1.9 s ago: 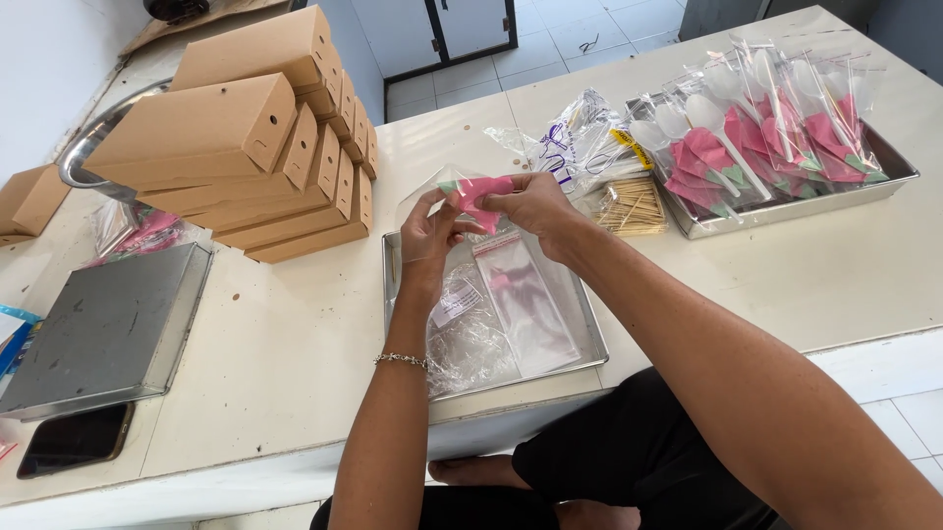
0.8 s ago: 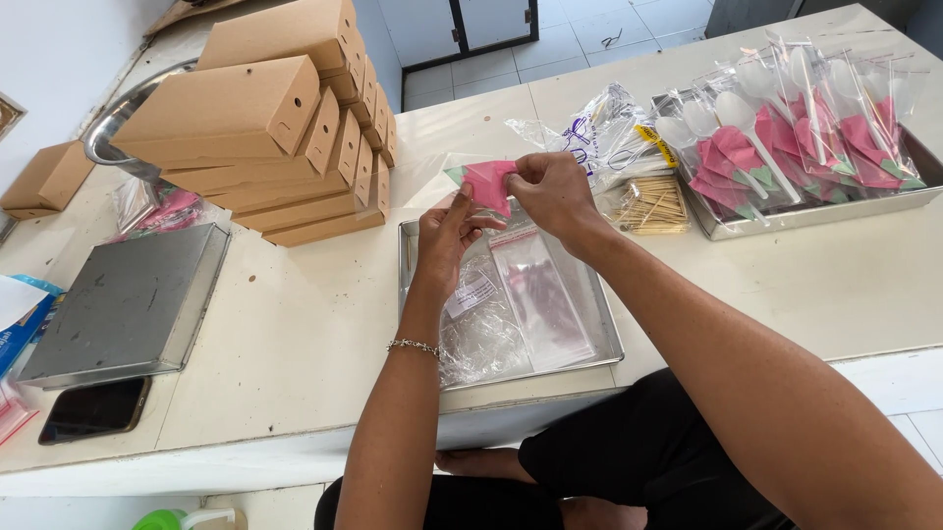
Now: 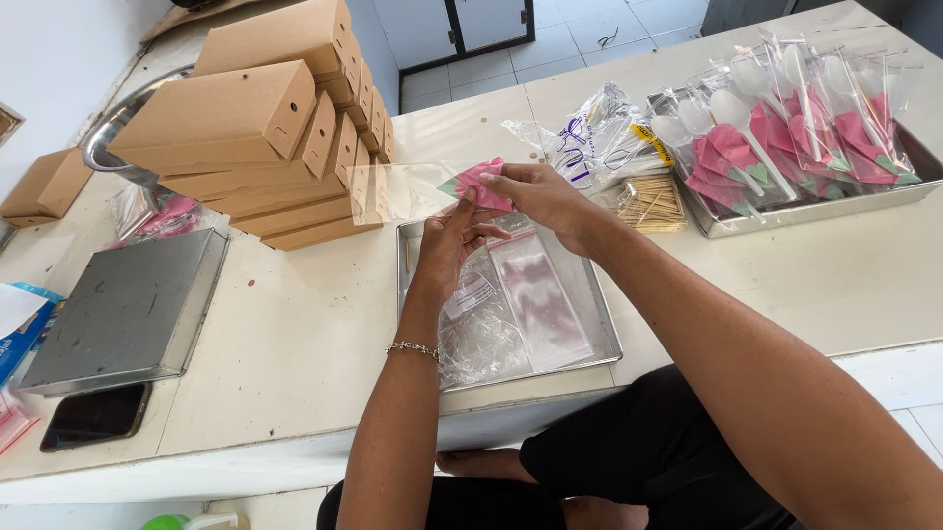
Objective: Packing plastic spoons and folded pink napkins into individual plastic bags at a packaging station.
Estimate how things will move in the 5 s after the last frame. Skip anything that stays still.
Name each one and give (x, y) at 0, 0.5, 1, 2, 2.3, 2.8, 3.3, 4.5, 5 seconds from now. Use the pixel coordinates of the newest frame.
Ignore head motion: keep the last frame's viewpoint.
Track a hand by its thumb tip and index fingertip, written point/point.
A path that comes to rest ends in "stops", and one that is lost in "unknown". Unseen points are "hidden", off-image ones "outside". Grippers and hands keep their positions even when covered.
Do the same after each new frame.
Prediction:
small clear plastic bag: (430, 193) (445, 193) (442, 198) (441, 198) (442, 199) (441, 201) (445, 199) stops
folded pink napkin: (477, 185) (482, 186) (479, 194) (466, 197) (462, 196) (457, 199) (433, 198) (441, 196) (443, 197)
left hand: (469, 188)/(491, 199) (456, 189)/(470, 191) (450, 188)/(470, 192) (445, 185)/(468, 190) (443, 185)/(464, 191) (455, 189)/(475, 196) (438, 193)/(457, 202) (444, 188)/(481, 187) (446, 189)/(483, 188)
right hand: (469, 173)/(467, 172) (496, 181)/(492, 174) (500, 191)/(494, 183) (488, 208)/(464, 201) (480, 215)/(468, 204) (470, 227)/(466, 206) (488, 194)/(490, 191) (634, 181)/(641, 174) (630, 182)/(632, 165)

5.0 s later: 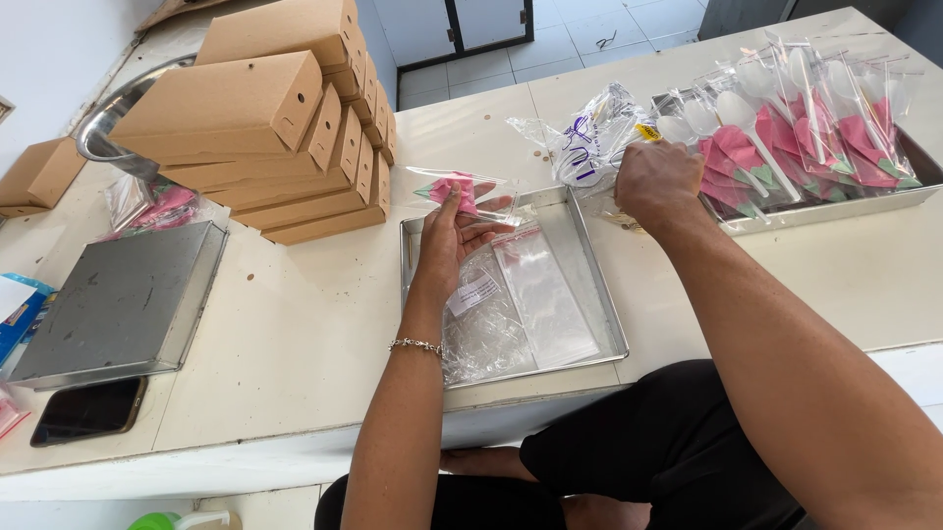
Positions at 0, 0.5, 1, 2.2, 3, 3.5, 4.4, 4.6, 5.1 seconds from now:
small clear plastic bag: (458, 196) (458, 196) (457, 192) (442, 186) (447, 184) (442, 186) stops
folded pink napkin: (449, 193) (447, 193) (447, 190) (433, 186) (437, 182) (437, 185) (431, 187) stops
wooden toothpick: hidden (539, 173) (487, 195) hidden hidden hidden hidden hidden hidden
white plastic spoon: hidden hidden hidden hidden hidden hidden (559, 59) (566, 74) (517, 177)
left hand: (453, 185)/(489, 185) (452, 185)/(486, 185) (451, 185)/(473, 196) (444, 187)/(473, 187) (454, 178)/(483, 199) (454, 180)/(483, 203) (442, 182)/(471, 188) (443, 191)/(468, 191) (438, 192)/(461, 190)
right hand: (634, 182)/(636, 165) (547, 168)/(541, 157) (502, 196)/(493, 183) (545, 133)/(527, 114) (563, 143)/(557, 146) (575, 142)/(565, 149) (598, 47)/(596, 38) (603, 85)/(610, 75) (569, 177)/(561, 167)

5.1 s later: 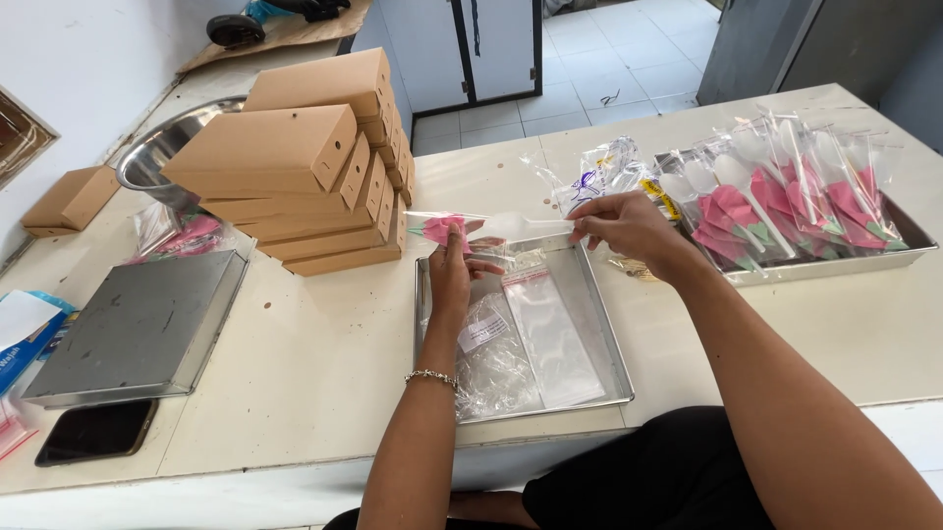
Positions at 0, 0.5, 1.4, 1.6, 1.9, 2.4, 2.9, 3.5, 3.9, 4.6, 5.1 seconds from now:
small clear plastic bag: (454, 231) (460, 231) (467, 227) (462, 231) (451, 229) (450, 227) (467, 228) (484, 238) (538, 213) (557, 227) (555, 260)
folded pink napkin: (442, 228) (449, 228) (455, 225) (452, 228) (440, 227) (444, 224) (449, 226) (477, 235) (537, 211) (556, 221) (557, 254)
white plastic spoon: (530, 224) (578, 172) (573, 203) (544, 215) (530, 213) (524, 219) (494, 226) (489, 247) (544, 225) (559, 242) (553, 277)
left hand: (454, 233)/(476, 232) (462, 225)/(485, 226) (462, 217)/(497, 231) (486, 229)/(497, 226) (473, 227)/(483, 226) (475, 223)/(501, 226) (481, 222)/(500, 236) (517, 241)/(517, 257) (515, 248)/(521, 269) (398, 286)/(398, 315) (221, 284)/(228, 279)
right hand: (578, 225)/(571, 216) (583, 221)/(574, 183) (528, 225)/(539, 224) (504, 235)/(518, 234) (540, 196)/(539, 198) (551, 221)/(559, 209) (535, 225)/(539, 209) (516, 219)/(542, 203) (566, 221)/(561, 200) (579, 239)/(557, 230) (563, 274)/(557, 271)

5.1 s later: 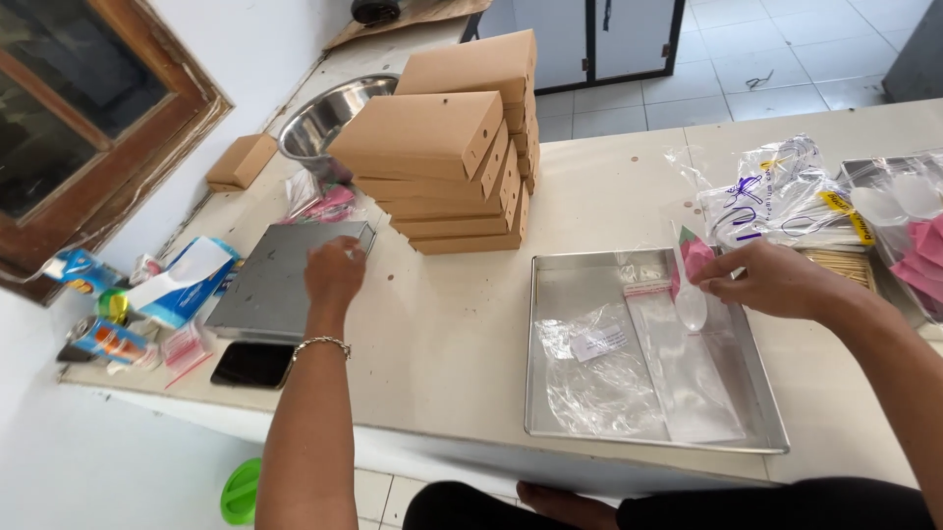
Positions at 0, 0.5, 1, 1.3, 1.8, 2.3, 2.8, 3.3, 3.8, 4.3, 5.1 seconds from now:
small clear plastic bag: (691, 268) (707, 285) (729, 288) (733, 290) (745, 288) (739, 288) (711, 248) (615, 187) stops
folded pink napkin: (693, 261) (710, 280) (734, 281) (740, 282) (749, 280) (743, 280) (717, 240) (619, 191) stops
white plastic spoon: (685, 286) (702, 302) (722, 304) (727, 303) (738, 306) (731, 305) (701, 263) (621, 200) stops
plastic pack of pink napkins: (330, 205) (330, 205) (323, 200) (328, 199) (328, 198) (321, 188) (276, 170) (321, 253) (602, 262) (617, 244) (554, 241)
left hand: (354, 249)/(358, 245) (346, 217)/(345, 210) (346, 212)/(343, 218) (351, 208)/(333, 197) (348, 208)/(336, 205) (333, 203)/(324, 190) (246, 170)/(247, 169) (263, 241)/(271, 235) (527, 216)/(550, 205) (592, 220)/(573, 185) (542, 225)/(526, 192)
right hand: (705, 287)/(695, 281) (705, 294)/(690, 291) (715, 297)/(707, 293) (723, 298)/(713, 290) (731, 300)/(719, 291) (728, 299)/(714, 289) (709, 257)/(694, 244) (668, 226)/(666, 191) (730, 205)/(680, 216) (719, 238)/(739, 193) (675, 199)/(674, 191)

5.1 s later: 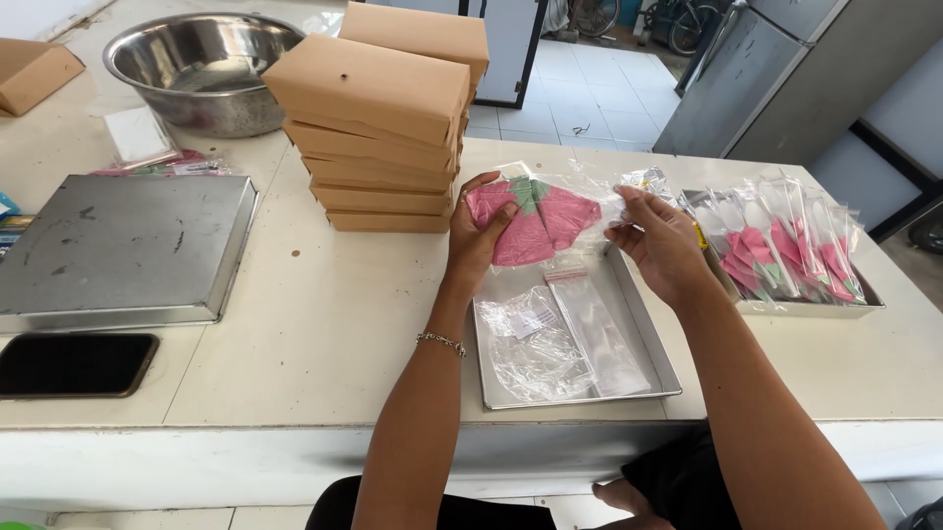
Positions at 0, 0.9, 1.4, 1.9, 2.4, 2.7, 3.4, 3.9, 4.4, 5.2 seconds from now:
plastic pack of pink napkins: (536, 219) (540, 241) (541, 272) (549, 272) (551, 271) (540, 282) (549, 275) (560, 272) (559, 273) (567, 278)
left hand: (516, 205)/(494, 173) (521, 209)/(508, 186) (555, 242)/(540, 228) (589, 245)/(553, 239) (569, 239)/(556, 248) (561, 244)/(554, 248) (571, 246)/(554, 249) (572, 242)/(559, 246) (564, 233)/(555, 250) (575, 270)/(574, 233)
right hand: (628, 195)/(621, 190) (599, 212)/(599, 214) (586, 223)/(578, 230) (594, 224)/(586, 230) (590, 236)/(587, 237) (594, 241)/(589, 235) (608, 217)/(599, 234) (627, 207)/(609, 214) (615, 216)/(607, 223) (611, 256)/(602, 250)

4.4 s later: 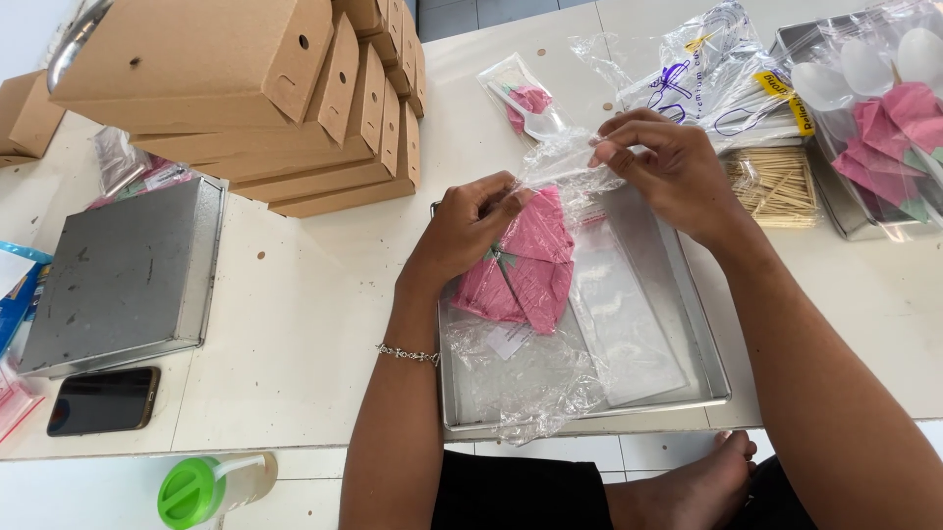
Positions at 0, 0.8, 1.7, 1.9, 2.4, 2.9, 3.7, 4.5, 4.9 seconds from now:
folded pink napkin: hidden (549, 241) (568, 198) (577, 181) (574, 193) (575, 199) (575, 208) (579, 202) (592, 206)
left hand: (523, 194)/(524, 214) (542, 250)/(540, 190) (551, 234)/(539, 203) (547, 226)/(534, 203) (541, 210)/(522, 225) (540, 210)/(495, 232) (542, 215)/(520, 228) (529, 211)/(528, 193) (526, 210)/(531, 197)
right hand: (598, 152)/(591, 163) (599, 216)/(586, 209) (591, 179)/(582, 159) (604, 154)/(596, 139) (581, 188)/(575, 159) (580, 194)/(581, 192) (580, 227)/(557, 187) (569, 224)/(564, 192) (577, 225)/(579, 200)

